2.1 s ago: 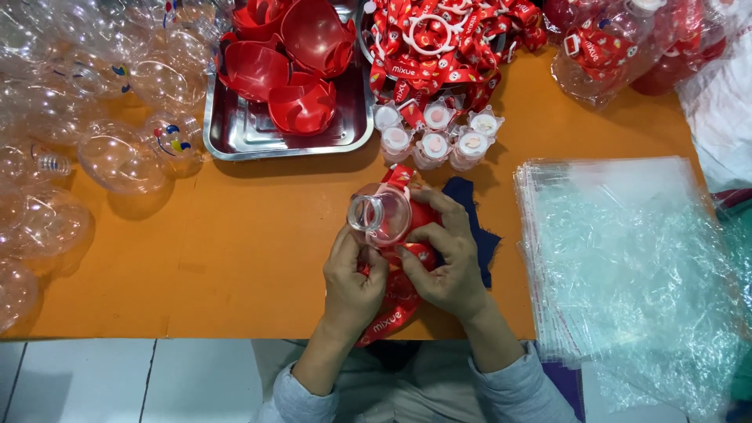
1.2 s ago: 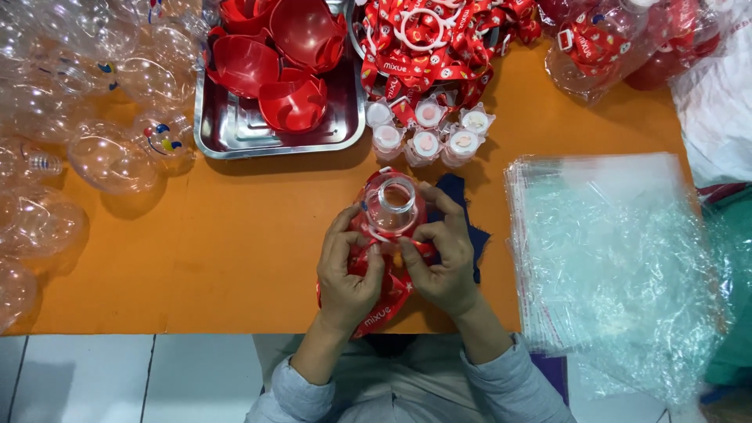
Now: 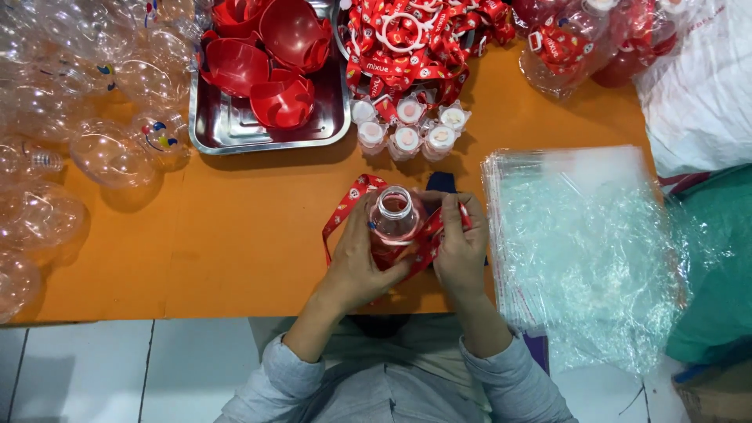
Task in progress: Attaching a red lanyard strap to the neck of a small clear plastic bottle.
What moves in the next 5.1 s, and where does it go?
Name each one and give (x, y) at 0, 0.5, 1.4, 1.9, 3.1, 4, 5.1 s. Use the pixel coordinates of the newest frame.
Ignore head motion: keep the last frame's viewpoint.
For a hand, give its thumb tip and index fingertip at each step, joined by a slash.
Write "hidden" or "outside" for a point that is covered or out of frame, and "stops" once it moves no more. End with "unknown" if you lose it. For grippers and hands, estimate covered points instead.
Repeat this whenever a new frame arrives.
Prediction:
clear plastic bottle: (394, 220) (407, 218) (404, 216) (401, 214) (423, 205) (479, 198) (510, 185)
red printed lanyard: (421, 247) (435, 264) (419, 263) (416, 264) (383, 271) (397, 262) (375, 238)
left hand: (419, 262)/(381, 192) (427, 257)/(389, 186) (400, 255)/(392, 262) (391, 259)/(383, 263) (394, 287)/(375, 246) (370, 317)/(370, 272) (291, 260)/(289, 246)
right hand: (450, 193)/(437, 206) (468, 213)/(464, 234) (438, 244)/(445, 244) (408, 222)/(421, 223) (419, 192)/(433, 166) (503, 169)/(518, 147) (524, 156)/(554, 144)

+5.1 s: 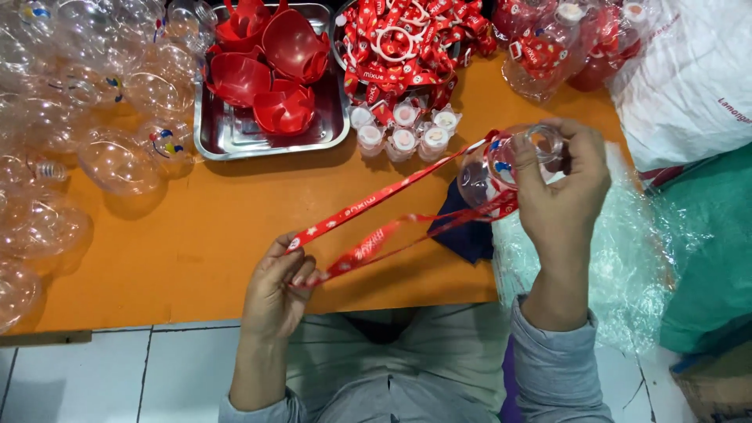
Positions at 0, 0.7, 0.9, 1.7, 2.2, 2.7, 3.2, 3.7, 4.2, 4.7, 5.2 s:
clear plastic bottle: (505, 165) (422, 188) (409, 194) (412, 195) (408, 197) (431, 175) (445, 177) (446, 181) (439, 190) stops
red printed lanyard: (382, 223) (345, 254) (335, 246) (320, 245) (323, 238) (343, 249) (386, 273) (359, 273) (357, 284) (359, 292) (372, 300)
left hand: (299, 253)/(297, 239) (278, 280)/(255, 248) (378, 258)/(356, 230) (412, 241)/(411, 255) (377, 274)/(370, 251) (307, 332)/(289, 306) (349, 384)/(331, 391) (300, 373)/(295, 355) (295, 401)/(297, 363) (302, 407)/(302, 381) (332, 414)/(327, 388)
right hand: (517, 136)/(542, 125) (415, 175)/(430, 154) (395, 181)/(418, 163) (399, 180)/(426, 168) (396, 183)/(425, 168) (426, 156)/(448, 152) (445, 151)/(468, 153) (438, 164)/(464, 156) (432, 181)/(450, 161) (446, 181)/(443, 161) (449, 183)/(446, 159)

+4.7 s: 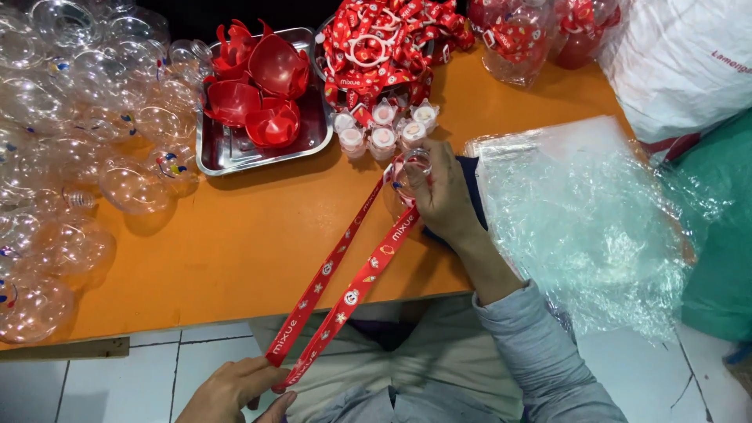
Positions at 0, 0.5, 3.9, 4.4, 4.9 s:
clear plastic bottle: (408, 180) (411, 178) (439, 168) (419, 159) (419, 159)
red printed lanyard: (341, 282) (354, 289) hidden hidden (439, 263)
left hand: (296, 399)/(299, 375) (327, 407)/(326, 384) unknown
right hand: (410, 166)/(411, 148) (411, 167)/(411, 146) (422, 213)/(423, 200) (424, 226)/(413, 210) (419, 292)/(405, 277)

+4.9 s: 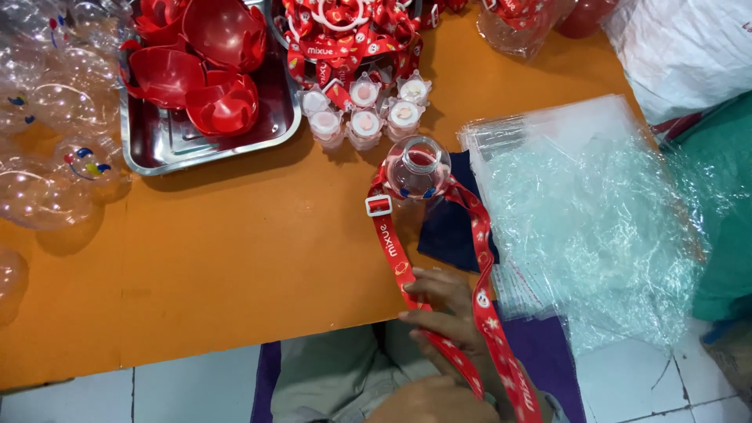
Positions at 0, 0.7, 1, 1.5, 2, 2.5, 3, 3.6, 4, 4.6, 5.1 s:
red printed lanyard: (435, 282) (417, 233) (421, 211) (418, 192) (417, 176) (414, 187) (411, 195) (406, 193) stops
left hand: (429, 337)/(400, 336) (351, 240)/(340, 235) (353, 221)/(342, 200) (400, 207)/(373, 182) (385, 170)/(379, 169) (367, 160)/(359, 157) (388, 168)/(371, 131) (428, 204)/(384, 137) (418, 199)/(371, 141) (398, 193)/(372, 151) (394, 193)/(373, 150)
right hand: (417, 331)/(399, 313) (520, 223)/(501, 225) (512, 189)/(512, 168) (443, 129)/(441, 135) (426, 117)/(420, 116) (447, 123)/(436, 120) (453, 112)/(433, 118) (452, 114)/(399, 152) (481, 107)/(425, 115) (471, 116)/(428, 126) (479, 117)/(439, 128)

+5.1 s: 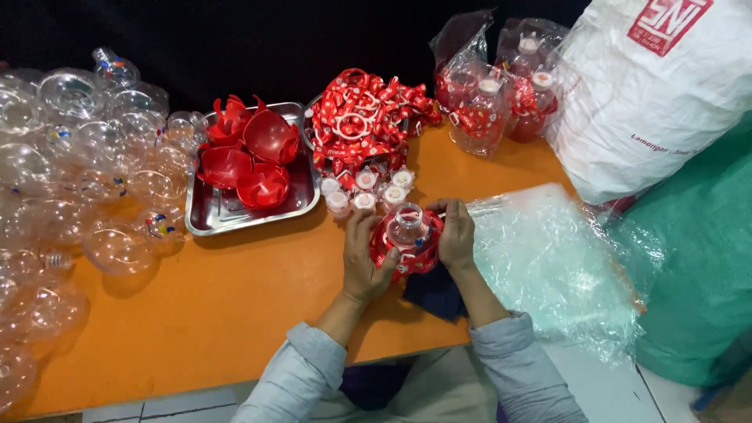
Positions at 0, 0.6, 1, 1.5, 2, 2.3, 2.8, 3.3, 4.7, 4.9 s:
clear plastic bottle: (408, 231) (408, 231) (407, 228) (405, 224) (405, 224) (405, 224) (405, 224) (405, 224) (365, 249) (365, 249)
red printed lanyard: (405, 251) (407, 250) (404, 250) (401, 246) (401, 246) (401, 246) (401, 246) (401, 246) (370, 263) (370, 263)
left hand: (396, 250)/(382, 220) (390, 247)/(379, 223) (377, 234)/(370, 216) (359, 228)/(364, 212) (351, 223)/(359, 209) (352, 224)/(359, 211) (360, 241)/(372, 226) (362, 240)/(374, 231) (365, 265)/(339, 224) (365, 265)/(338, 226)
right hand: (458, 199)/(431, 206) (458, 202)/(434, 210) (454, 203)/(433, 209) (456, 199)/(432, 206) (455, 198)/(433, 203) (453, 199)/(433, 205) (489, 204)/(473, 204) (506, 267)/(552, 264) (376, 195)/(392, 167) (378, 188)/(393, 167)

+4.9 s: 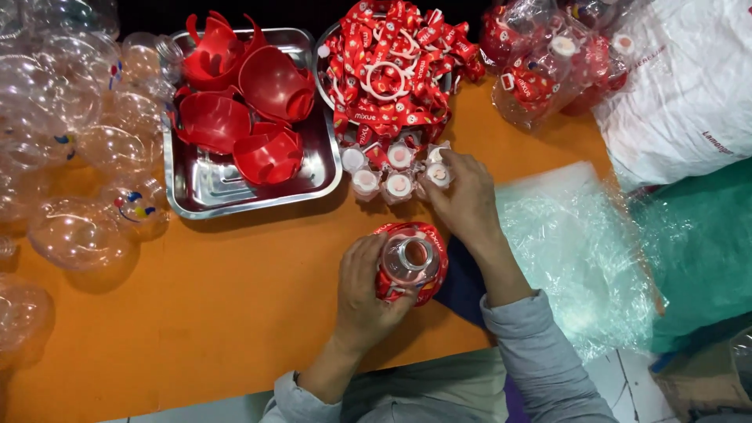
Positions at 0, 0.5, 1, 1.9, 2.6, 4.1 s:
clear plastic bottle: (410, 260) (410, 259) (410, 259) (411, 260) (415, 258) (422, 271)
red printed lanyard: (411, 273) (409, 277) (407, 276) (404, 274) (407, 273) (423, 292)
white and clear bottle cap: (437, 175) (430, 237) (422, 255) (420, 254) (427, 255) (417, 255)
left hand: (414, 284)/(385, 238) (416, 285)/(385, 238) (416, 282)/(384, 237) (420, 285)/(385, 236) (419, 283)/(385, 234) (377, 333)/(370, 363)
right hand: (422, 178)/(439, 152) (427, 261)/(420, 209) (404, 277)/(407, 238) (405, 288)/(395, 217) (404, 280)/(401, 214) (454, 351)/(454, 350)

